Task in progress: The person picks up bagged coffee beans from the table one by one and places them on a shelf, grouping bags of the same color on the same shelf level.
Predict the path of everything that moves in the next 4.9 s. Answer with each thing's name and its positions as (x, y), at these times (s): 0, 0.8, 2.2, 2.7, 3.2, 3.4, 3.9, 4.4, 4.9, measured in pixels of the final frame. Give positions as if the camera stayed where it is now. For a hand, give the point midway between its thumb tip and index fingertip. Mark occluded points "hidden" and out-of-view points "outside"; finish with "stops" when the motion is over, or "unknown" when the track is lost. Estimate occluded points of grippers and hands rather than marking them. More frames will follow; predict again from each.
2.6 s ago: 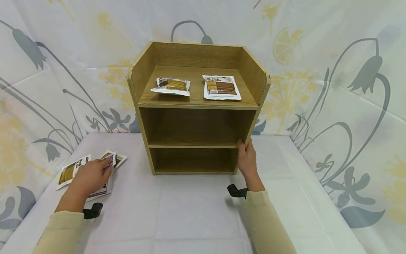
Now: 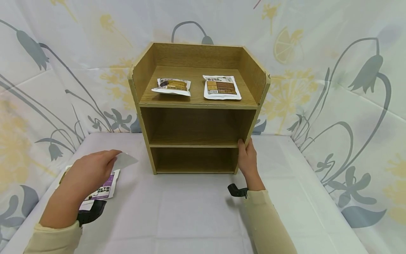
purple and white coffee bag: (122, 161) (129, 158) (154, 146) (163, 143) (169, 141) (172, 141) (175, 141) (177, 137) (176, 133)
left hand: (121, 157) (128, 154) (149, 144) (157, 141) (166, 140) (169, 141) (180, 147) (185, 147) (186, 144)

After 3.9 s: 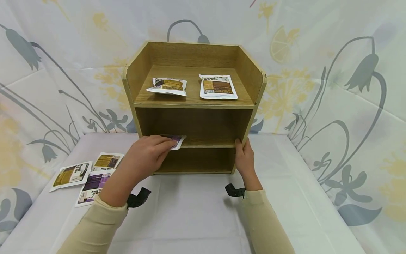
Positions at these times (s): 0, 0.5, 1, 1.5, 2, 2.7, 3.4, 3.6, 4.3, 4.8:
purple and white coffee bag: (171, 141) (173, 138) (172, 133) (173, 131) stops
left hand: (176, 147) (181, 147) (183, 144) (183, 141) (182, 139) (182, 140) (178, 143) (178, 145) (175, 151) (168, 157)

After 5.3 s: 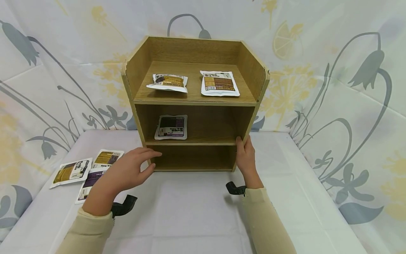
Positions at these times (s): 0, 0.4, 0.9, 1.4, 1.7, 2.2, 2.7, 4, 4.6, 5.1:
purple and white coffee bag: (93, 183) (93, 183) (93, 183) (93, 183) (93, 183) (93, 183) (93, 183) (93, 183) (103, 182) (101, 180)
left hand: (160, 160) (154, 163) (147, 163) (138, 166) (134, 168) (129, 174) (124, 179) (117, 185) (115, 186) (113, 183)

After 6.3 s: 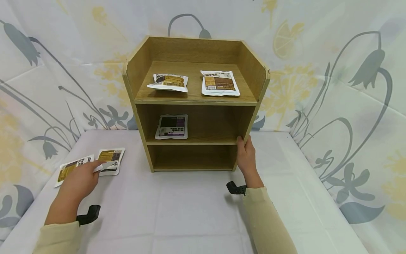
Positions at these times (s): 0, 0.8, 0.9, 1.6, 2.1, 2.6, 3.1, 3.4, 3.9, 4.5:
purple and white coffee bag: (104, 167) (114, 164) (116, 164) (135, 166) (150, 161) (167, 152) (183, 146) (193, 143) (207, 140) (218, 140)
left hand: (105, 167) (113, 164) (115, 164) (133, 163) (149, 158) (165, 151) (182, 146) (189, 144) (205, 140) (217, 141)

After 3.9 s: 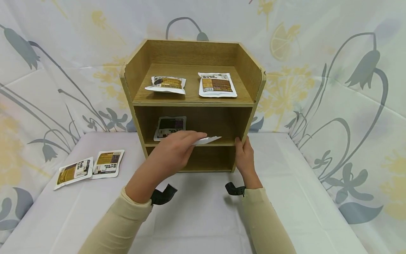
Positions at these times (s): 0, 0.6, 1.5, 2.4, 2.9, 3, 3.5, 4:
purple and white coffee bag: (204, 140) (215, 141) (215, 136) (213, 129) stops
left hand: (203, 141) (215, 142) (222, 144) (221, 136) (219, 138) (218, 139) (214, 143) (206, 147)

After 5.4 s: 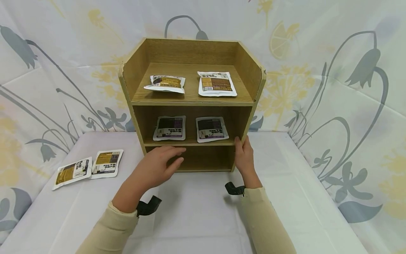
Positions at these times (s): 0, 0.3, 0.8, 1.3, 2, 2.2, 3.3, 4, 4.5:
left hand: (187, 156) (179, 158) (170, 159) (160, 162) (147, 163) (144, 163) (127, 159) (112, 157) (102, 159)

